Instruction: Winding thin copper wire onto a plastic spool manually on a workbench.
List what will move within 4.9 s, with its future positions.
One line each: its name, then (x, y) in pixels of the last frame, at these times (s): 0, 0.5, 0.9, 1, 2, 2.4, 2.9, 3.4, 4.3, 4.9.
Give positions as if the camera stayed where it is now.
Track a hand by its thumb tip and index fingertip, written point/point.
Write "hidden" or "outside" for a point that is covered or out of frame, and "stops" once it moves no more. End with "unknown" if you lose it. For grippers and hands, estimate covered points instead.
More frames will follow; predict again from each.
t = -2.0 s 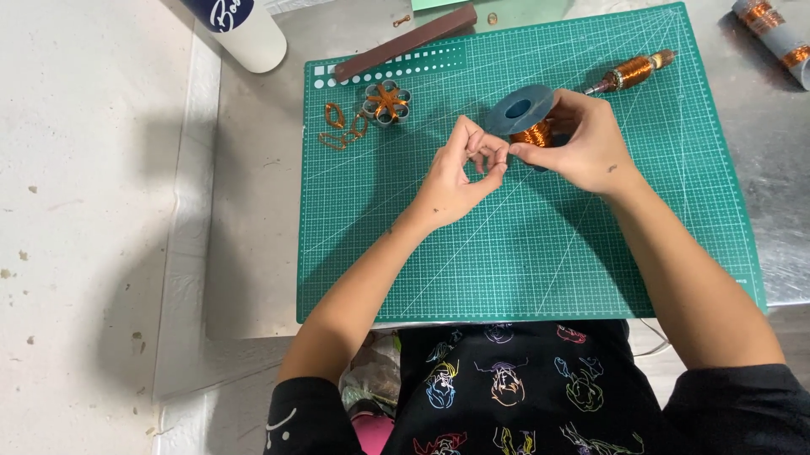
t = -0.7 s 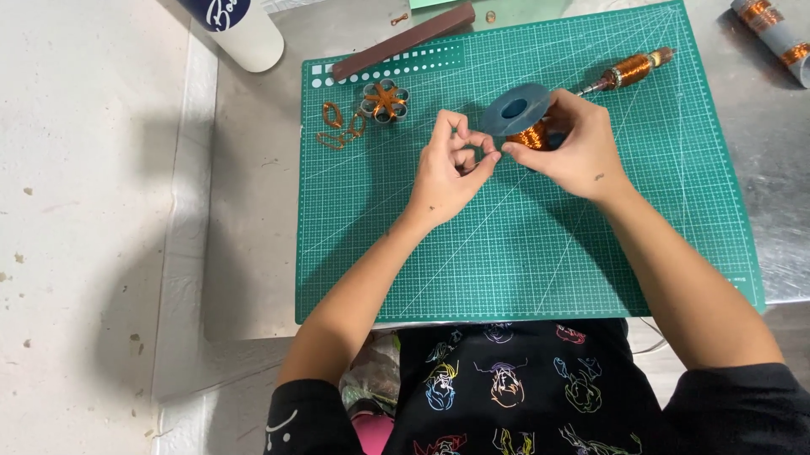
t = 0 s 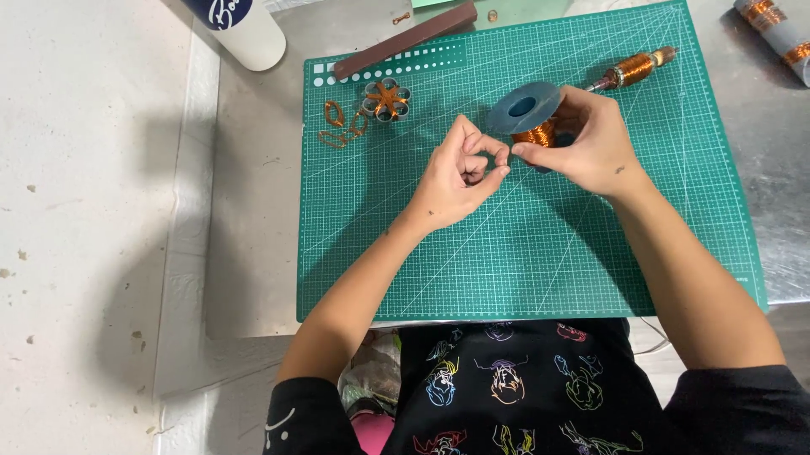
blue plastic spool of copper wire: (534, 126) (533, 124) (533, 122) (534, 122) (534, 122) (533, 126) (537, 123) (539, 127) (492, 141) (481, 153)
left hand: (499, 169)/(475, 155) (493, 157)/(470, 148) (496, 154)/(500, 155) (493, 154)/(500, 157) (504, 155)/(502, 142) (500, 163)/(507, 161) (500, 152)/(503, 153) (495, 156)/(492, 134) (497, 154)/(469, 129) (479, 158)/(466, 129)
right hand: (512, 151)/(525, 120) (517, 144)/(531, 121) (513, 143)/(530, 120) (516, 142)/(530, 119) (516, 139)/(525, 115) (513, 141)/(528, 114) (516, 141)/(528, 111) (516, 145)/(539, 122) (493, 164)/(533, 87) (487, 152)/(506, 166)

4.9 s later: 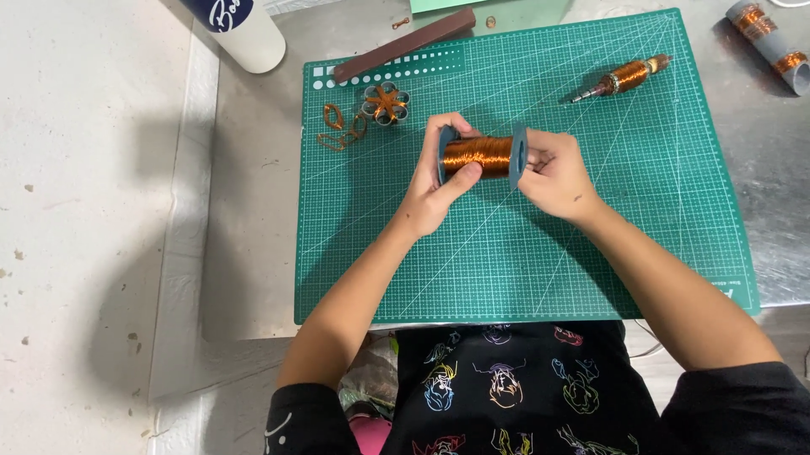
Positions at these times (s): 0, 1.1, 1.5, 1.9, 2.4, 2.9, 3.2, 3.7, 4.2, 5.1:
blue plastic spool of copper wire: (481, 157) (477, 152) (447, 135) (473, 194) (456, 140) (470, 187) (482, 183) (472, 146) (476, 137) (483, 152)
left hand: (479, 162)/(466, 133) (473, 151)/(461, 129) (421, 123)/(420, 118) (462, 169)/(467, 168) (439, 127)/(431, 122) (458, 155)/(475, 157) (477, 193)/(469, 162) (476, 167)/(448, 146) (473, 145)/(457, 134) (477, 154)/(482, 120)
right hand: (486, 156)/(505, 170) (499, 167)/(502, 171) (467, 198)/(459, 211) (517, 147)/(511, 157) (483, 187)/(485, 197) (502, 159)/(493, 172) (507, 152)/(495, 148) (492, 163)/(489, 166) (495, 142)/(502, 149) (483, 153)/(484, 156)

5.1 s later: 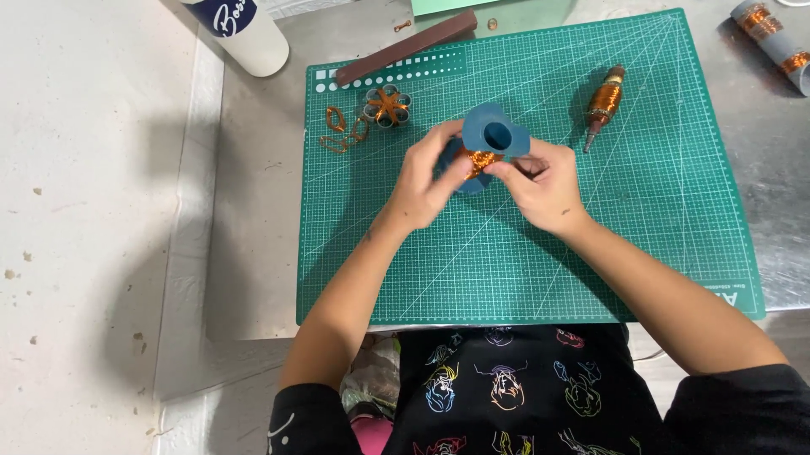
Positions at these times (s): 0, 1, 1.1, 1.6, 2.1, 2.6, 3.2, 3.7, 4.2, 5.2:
blue plastic spool of copper wire: (482, 154) (453, 136) (451, 134) (468, 161) (498, 238) (458, 149) (470, 182) (478, 193) (486, 199) (466, 191)
left hand: (476, 156)/(481, 123) (468, 152)/(458, 127) (466, 149)/(454, 118) (481, 188)/(476, 143) (501, 256)/(500, 239) (475, 152)/(474, 145) (477, 218)/(490, 132) (478, 223)/(486, 146) (485, 169)/(497, 162) (452, 167)/(464, 163)
right hand: (483, 156)/(484, 158) (514, 149)/(504, 149) (512, 151)/(504, 151) (518, 148)/(506, 147) (503, 166)/(501, 166) (496, 169)/(495, 166) (508, 157)/(494, 154) (511, 154)/(494, 152) (505, 154)/(495, 152) (527, 151)/(506, 156)

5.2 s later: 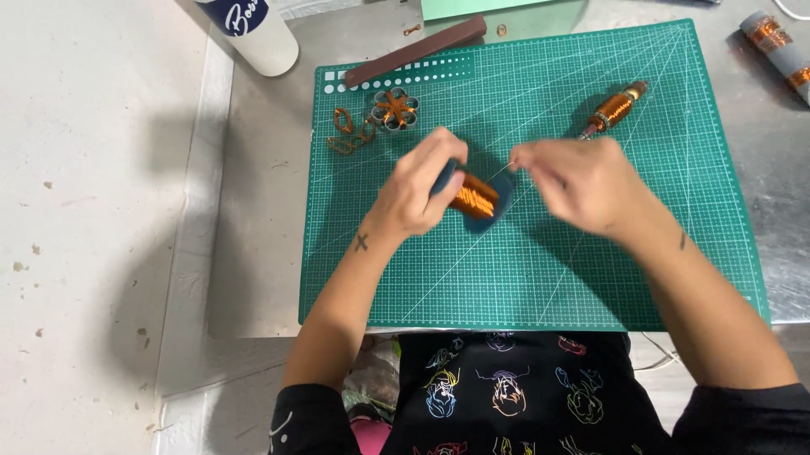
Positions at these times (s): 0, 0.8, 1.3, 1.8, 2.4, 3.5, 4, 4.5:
blue plastic spool of copper wire: (472, 196) (446, 213) (480, 226) (465, 209) (454, 213) (445, 191) (459, 193) (469, 239)
left hand: (459, 172)/(471, 169) (408, 179)/(432, 189) (461, 197)/(465, 204) (455, 185)/(455, 192) (445, 187)/(442, 196) (428, 166)/(425, 176) (434, 155)/(435, 173) (456, 201)/(452, 222)
right hand: (535, 158)/(513, 162) (470, 214)/(443, 218) (499, 154)/(482, 167) (504, 194)/(482, 199) (497, 219)/(475, 226) (462, 269)/(440, 273) (460, 266)/(437, 266) (458, 232)/(458, 227)

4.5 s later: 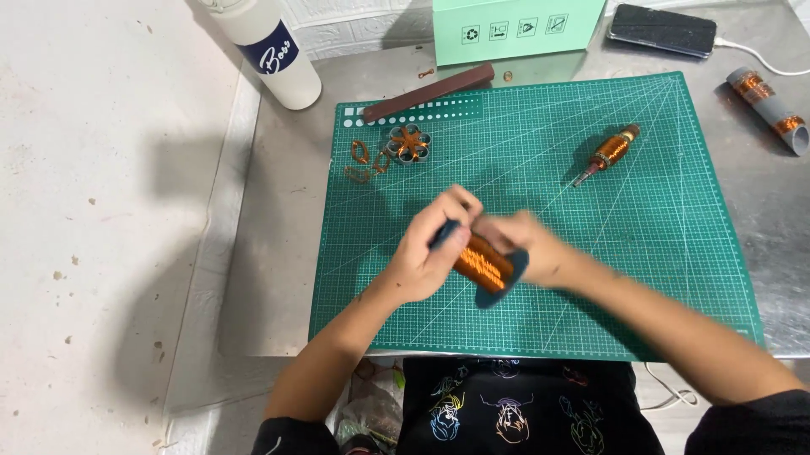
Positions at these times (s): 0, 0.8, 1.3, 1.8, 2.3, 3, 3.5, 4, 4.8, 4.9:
blue plastic spool of copper wire: (480, 262) (477, 203) (476, 216) (478, 226) (472, 201) (463, 204) (458, 199) (483, 225) (458, 197) (462, 199)
left hand: (468, 226)/(464, 245) (459, 167)/(463, 184) (461, 176)/(463, 195) (471, 183)/(468, 201) (469, 172)/(471, 184) (450, 174)/(452, 188) (434, 171)/(437, 184) (458, 196)/(463, 208) (429, 173)/(435, 186) (446, 169)/(449, 179)
right hand: (467, 257)/(467, 252) (457, 281)/(451, 293) (505, 229)/(477, 224) (512, 164)/(495, 185) (503, 210)/(479, 222) (508, 211)/(477, 225) (462, 291)/(446, 299) (485, 205)/(481, 209) (458, 254)/(438, 254) (463, 247)/(448, 258)

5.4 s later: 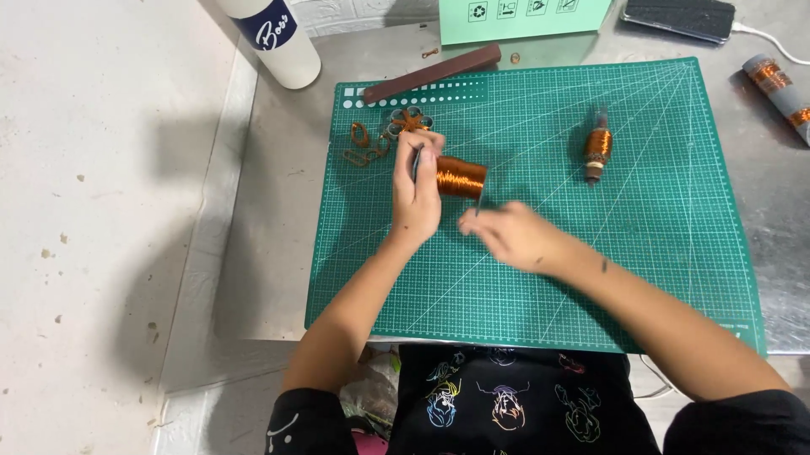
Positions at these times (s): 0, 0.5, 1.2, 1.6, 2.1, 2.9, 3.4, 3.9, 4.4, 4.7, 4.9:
blue plastic spool of copper wire: (456, 177) (488, 216) (485, 218) (462, 172) (481, 212) (463, 170) (456, 169) (439, 154) (368, 123) (308, 114) (274, 113)
copper-wound motor armature: (599, 145) (599, 145) (599, 145) (599, 145) (599, 145) (599, 145) (612, 188) (615, 184) (613, 175) (633, 150) (660, 138)
left hand: (423, 149)/(432, 161) (474, 178)/(475, 195) (482, 181)/(477, 197) (440, 147)/(443, 160) (481, 186)/(490, 185) (466, 166)/(460, 158) (459, 162)/(449, 160) (439, 145)/(430, 143) (365, 114)/(358, 116) (298, 104)/(297, 108) (253, 109)/(264, 101)
right hand: (478, 223)/(456, 230) (513, 170)/(500, 183) (511, 176)/(495, 185) (474, 214)/(472, 228) (505, 181)/(488, 187) (499, 199)/(489, 201) (607, 191)/(563, 173) (613, 208)/(604, 173) (621, 188)/(613, 165) (643, 163)/(634, 138) (675, 152)/(670, 123)

